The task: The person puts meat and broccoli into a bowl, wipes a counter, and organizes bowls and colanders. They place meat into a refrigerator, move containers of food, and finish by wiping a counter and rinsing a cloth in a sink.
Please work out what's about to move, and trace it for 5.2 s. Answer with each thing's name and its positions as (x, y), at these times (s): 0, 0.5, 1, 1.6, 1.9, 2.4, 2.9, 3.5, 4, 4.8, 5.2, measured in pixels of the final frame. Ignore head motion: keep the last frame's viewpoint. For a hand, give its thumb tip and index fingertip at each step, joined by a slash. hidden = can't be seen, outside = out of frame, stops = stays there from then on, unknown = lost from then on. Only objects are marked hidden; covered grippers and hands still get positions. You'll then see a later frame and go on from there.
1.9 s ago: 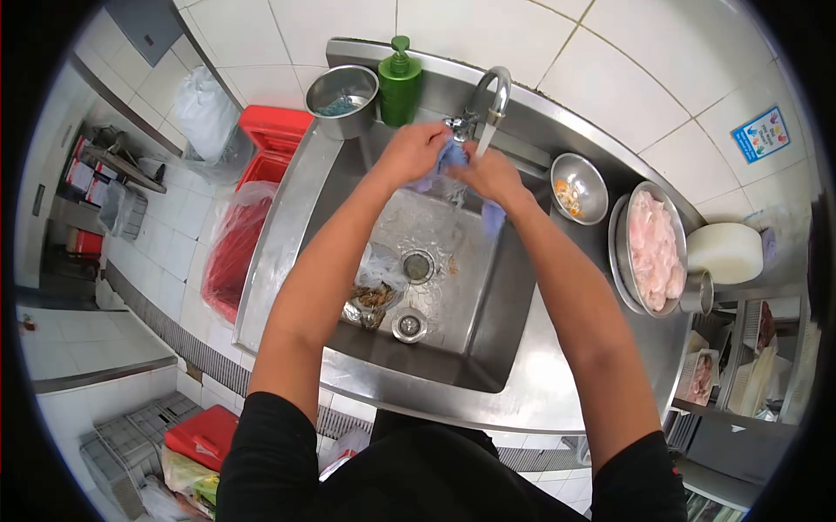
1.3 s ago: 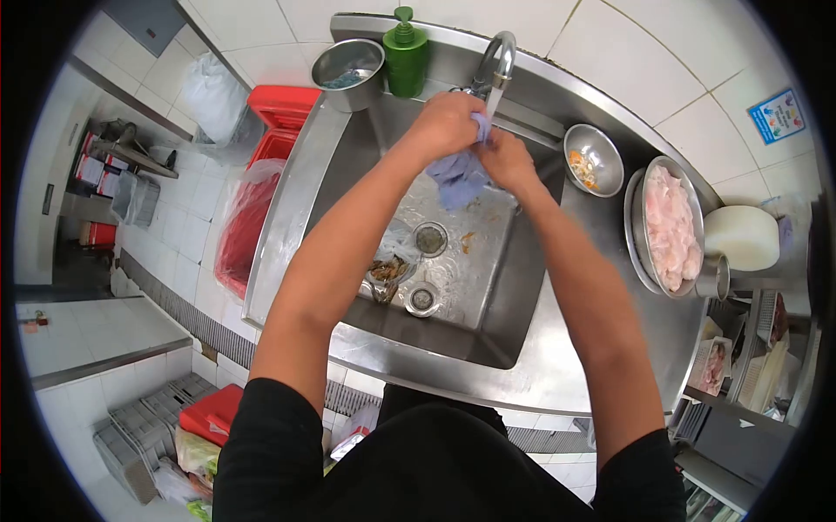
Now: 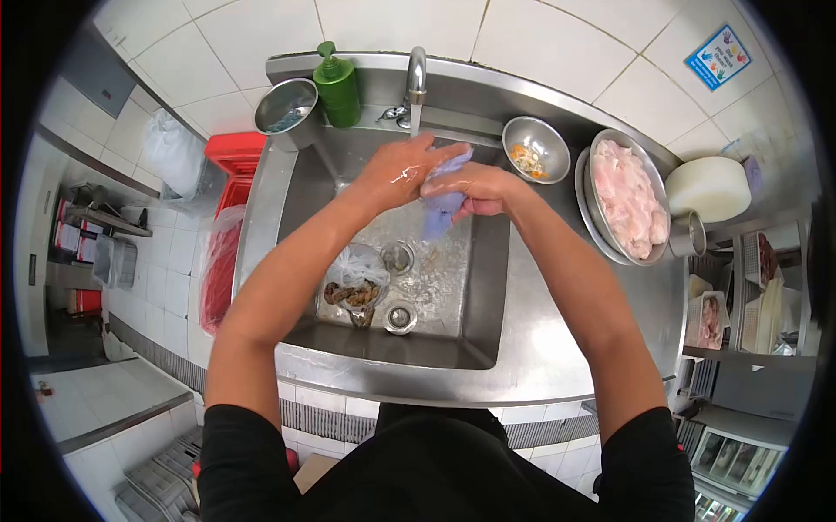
purple cleaning cloth: (443, 196) (429, 224) (430, 281) (545, 299) (619, 311) (664, 357) (659, 352) (665, 363) (677, 363) (672, 273) (668, 273)
steel cup of pale food pieces: (688, 235) (688, 235) (688, 235) (688, 235) (688, 235) (688, 235) (696, 244) (709, 340) stops
left hand: (428, 174)/(446, 145) (428, 235)/(429, 228) (397, 242)/(401, 240) (457, 178)/(462, 177) (597, 300)/(598, 292) (681, 328)/(678, 317) (696, 263)/(694, 249) (710, 342)/(713, 338) (682, 345)/(685, 341) (674, 304)/(677, 291) (671, 304)/(674, 290)
right hand: (426, 185)/(422, 183) (438, 226)/(439, 218) (443, 298)/(450, 275) (558, 309)/(546, 290) (653, 309)/(648, 300) (706, 349)/(700, 347) (679, 350)/(678, 350) (676, 351)/(677, 349) (688, 369)/(685, 367) (681, 234)/(688, 228) (676, 233)/(682, 228)

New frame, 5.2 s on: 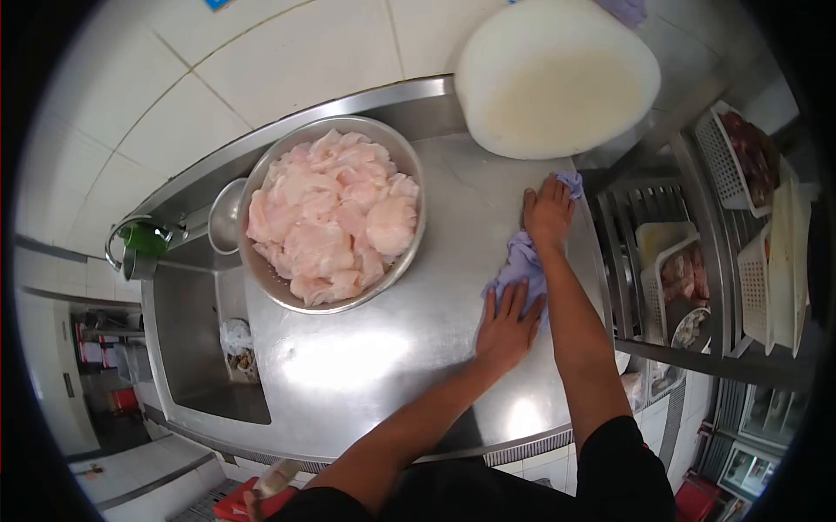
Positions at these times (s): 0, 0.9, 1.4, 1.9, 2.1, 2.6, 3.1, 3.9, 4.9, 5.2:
purple cleaning cloth: (522, 265) (427, 343) (279, 365) (273, 372) (377, 382) (467, 352) (494, 281) (319, 201) (204, 305) (172, 300)
large stacked steel bowls of raw meat: (332, 214) (332, 214) (332, 214) (332, 214) (328, 212) (318, 309) (323, 377) (318, 382) stops
small steel bowl of chopped garnish: (227, 217) (227, 217) (227, 217) (227, 217) (227, 217) (227, 217) (227, 217) (189, 273) (217, 223) (217, 223)
chrome faucet handle: (169, 235) (169, 235) (169, 235) (169, 235) (169, 235) (169, 235) (169, 235) (169, 235) (163, 240) (152, 250)
left hand: (534, 320)/(536, 293) (455, 380)/(446, 350) (295, 395)/(281, 381) (253, 342)/(251, 325) (277, 290)/(272, 267) (286, 384)/(280, 361) (293, 446)/(295, 430) (191, 292)/(193, 282) (163, 240)/(155, 230) (162, 259)/(173, 254)
right hand: (529, 188)/(548, 172) (385, 282)/(386, 256) (247, 332)/(246, 312) (259, 351)/(272, 339) (409, 341)/(422, 328) (488, 336)/(520, 310) (473, 220)/(497, 194) (300, 186)/(305, 174) (182, 296)/(196, 292) (158, 281)/(167, 284)

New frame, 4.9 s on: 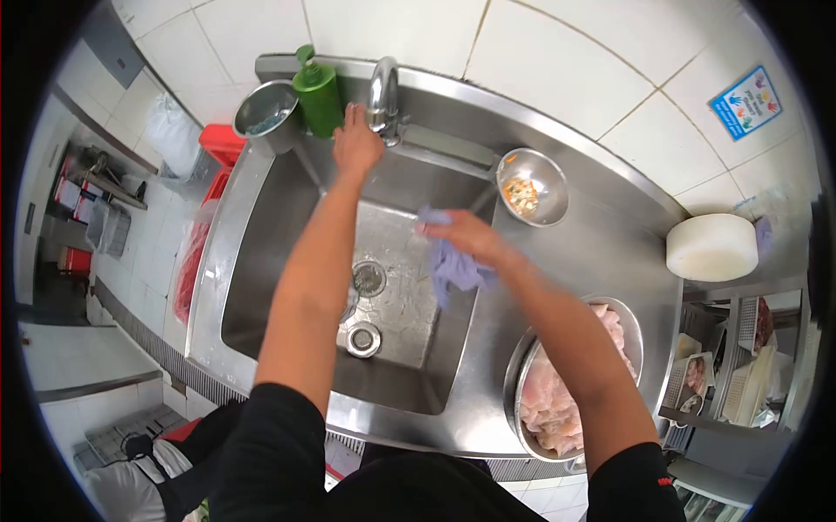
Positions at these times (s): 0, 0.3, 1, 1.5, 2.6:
purple cleaning cloth: (455, 258) (382, 219) (362, 213) (372, 222) (373, 197)
left hand: (370, 127)/(357, 105) (367, 151)/(368, 153) (359, 174)/(357, 182) (373, 166)/(375, 157) (381, 209)/(381, 164)
right hand: (423, 228)/(424, 229) (378, 182)/(376, 192) (370, 165)/(370, 173) (371, 190)/(377, 178) (382, 163)/(368, 163)

